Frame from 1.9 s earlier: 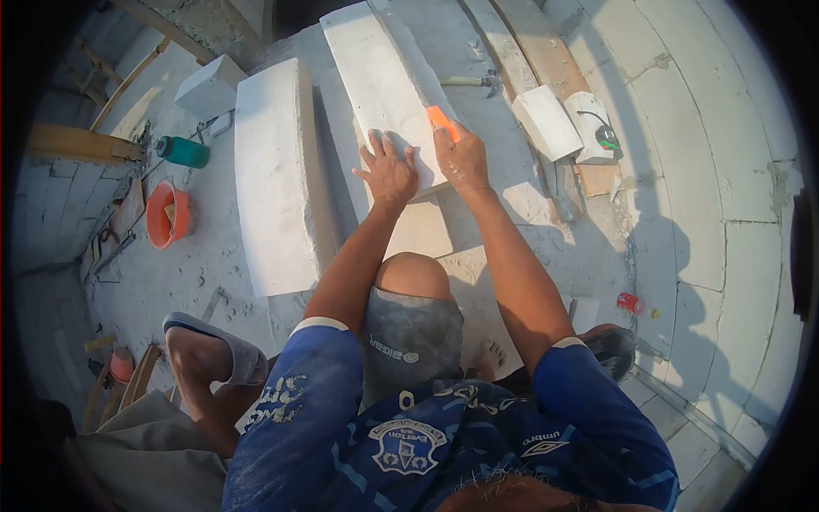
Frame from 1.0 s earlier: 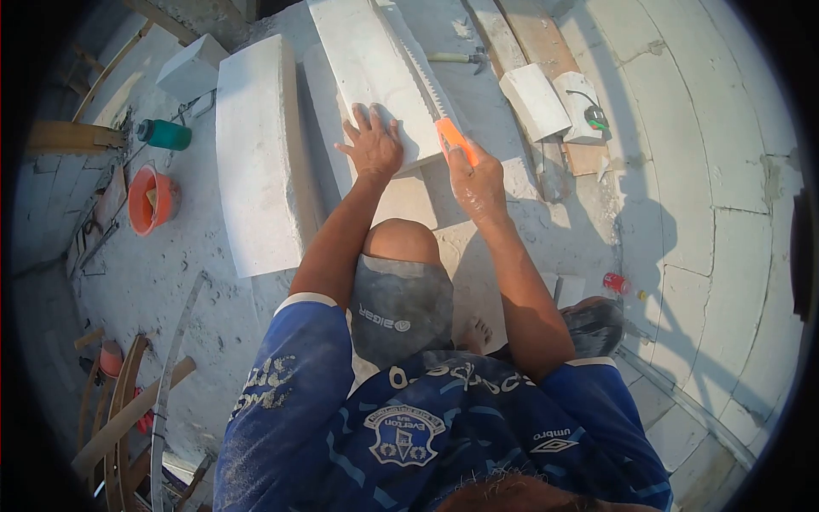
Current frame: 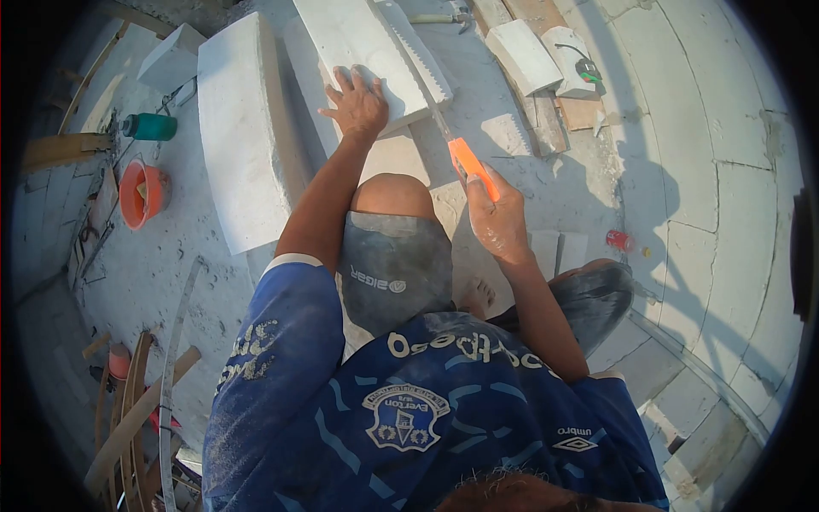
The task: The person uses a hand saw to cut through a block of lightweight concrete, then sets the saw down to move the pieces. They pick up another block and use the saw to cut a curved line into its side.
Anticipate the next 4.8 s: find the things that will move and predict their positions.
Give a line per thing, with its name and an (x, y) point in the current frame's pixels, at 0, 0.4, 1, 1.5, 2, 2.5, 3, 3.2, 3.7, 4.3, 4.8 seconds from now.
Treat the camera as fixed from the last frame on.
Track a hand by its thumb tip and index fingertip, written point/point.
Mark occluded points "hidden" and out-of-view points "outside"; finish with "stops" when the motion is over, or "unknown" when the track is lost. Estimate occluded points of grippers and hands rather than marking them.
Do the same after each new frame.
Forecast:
hand saw with orange handle: (434, 110) (438, 119) (441, 126) (450, 145) (459, 163) (469, 186) (479, 209) (484, 218) (497, 252) (456, 144) (441, 101)
right hand: (472, 176)/(474, 161) (480, 189)/(479, 172) (482, 200)/(485, 186) (492, 225)/(495, 207) (501, 247)/(507, 226) (513, 275)/(514, 251) (522, 301)/(520, 275) (527, 313)/(525, 287) (541, 349)/(536, 327) (507, 223)/(501, 206) (470, 157)/(469, 142)

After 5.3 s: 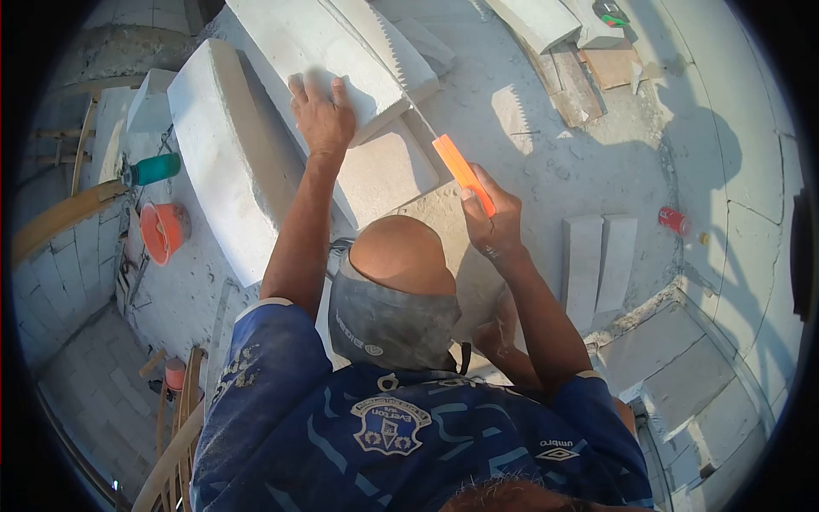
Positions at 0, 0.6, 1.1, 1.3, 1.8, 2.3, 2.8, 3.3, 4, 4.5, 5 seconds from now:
hand saw with orange handle: (413, 108) (424, 127) (424, 124) (420, 121) (408, 109) (414, 117) (409, 108) (407, 108) (398, 96) stops
right hand: (466, 188)/(465, 164) (474, 213)/(478, 178) (483, 210)/(478, 179) (483, 207)/(478, 177) (463, 187)/(462, 160) (473, 202)/(470, 172) (464, 191)/(464, 165) (457, 190)/(459, 159) (450, 181)/(452, 153) (454, 177)/(454, 147) (460, 184)/(457, 156)

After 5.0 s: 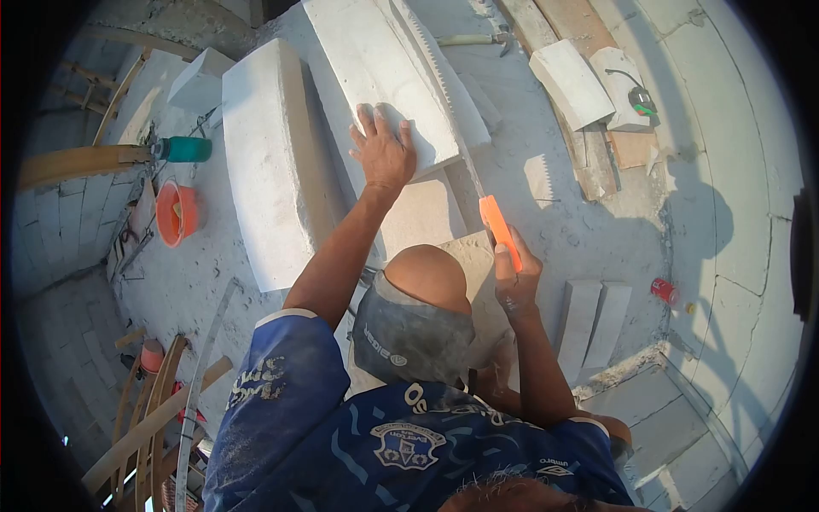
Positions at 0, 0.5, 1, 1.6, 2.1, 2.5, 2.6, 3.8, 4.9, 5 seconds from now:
hand saw with orange handle: (467, 159) (460, 153) (457, 150) (466, 164) (467, 173) (462, 150) (461, 163) (370, 17) (414, 86) (413, 85)
right hand: (500, 242)/(502, 218) (497, 232)/(497, 211) (496, 226)/(497, 205) (504, 241)/(507, 220) (501, 250)/(505, 227) (499, 229)/(502, 208) (496, 245)/(499, 223) (403, 39)/(410, 49) (462, 158)/(470, 145) (456, 148)/(467, 137)

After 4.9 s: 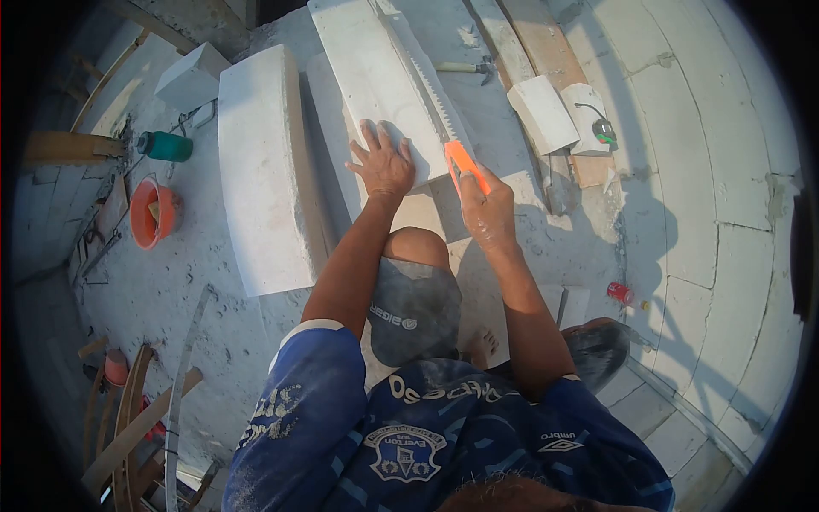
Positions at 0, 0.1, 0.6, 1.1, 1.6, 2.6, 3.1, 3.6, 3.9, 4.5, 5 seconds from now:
hand saw with orange handle: (435, 115) (433, 113) (460, 168) (494, 260) (515, 327) (415, 51) (398, 44) (391, 33) stops
right hand: (471, 178)/(473, 167) (465, 170)/(469, 161) (496, 240)/(496, 224) (529, 347)/(528, 325) (548, 413)/(543, 393) (447, 82)/(447, 96) (422, 76)/(426, 82) (415, 63)/(419, 66) (409, 66)/(416, 69) (414, 60)/(417, 66) (410, 58)/(414, 65)

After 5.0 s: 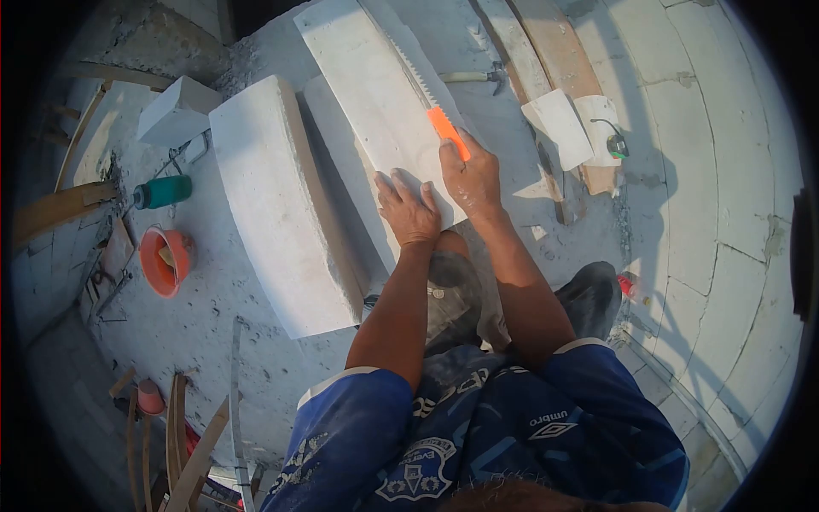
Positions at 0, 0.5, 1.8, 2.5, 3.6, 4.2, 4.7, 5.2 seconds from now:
hand saw with orange handle: (416, 88) (413, 71) (411, 71) (449, 138) (425, 95) (430, 104) (447, 133) (457, 160)
left hand: (428, 182)/(392, 170) (422, 175)/(385, 165) (415, 159)/(379, 148) stops
right hand: (447, 130)/(447, 129) (433, 100)/(435, 106) (440, 106)/(444, 111) (475, 181)/(473, 169) (457, 141)/(457, 141) (462, 150)/(460, 148) (478, 178)/(475, 171) (489, 207)/(485, 194)

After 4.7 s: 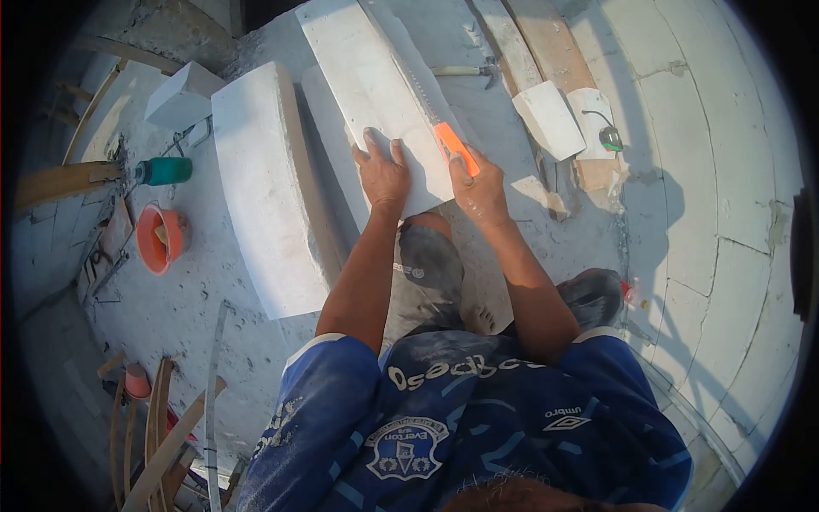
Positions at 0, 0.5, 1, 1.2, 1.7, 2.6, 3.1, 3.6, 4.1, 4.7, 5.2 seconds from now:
hand saw with orange handle: (421, 102) (430, 128) (438, 148) (408, 93) (411, 94) (400, 70) (386, 43) (382, 37) (378, 31) (397, 62) (383, 38)
right hand: (451, 145)/(451, 142) (461, 174)/(460, 164) (469, 189)/(466, 177) (441, 138)/(442, 133) (440, 138)/(441, 136) (429, 113)/(434, 115) (416, 78)/(420, 88) (407, 56)/(412, 73) (401, 54)/(409, 68) (418, 76)/(421, 87) (409, 61)/(411, 77)

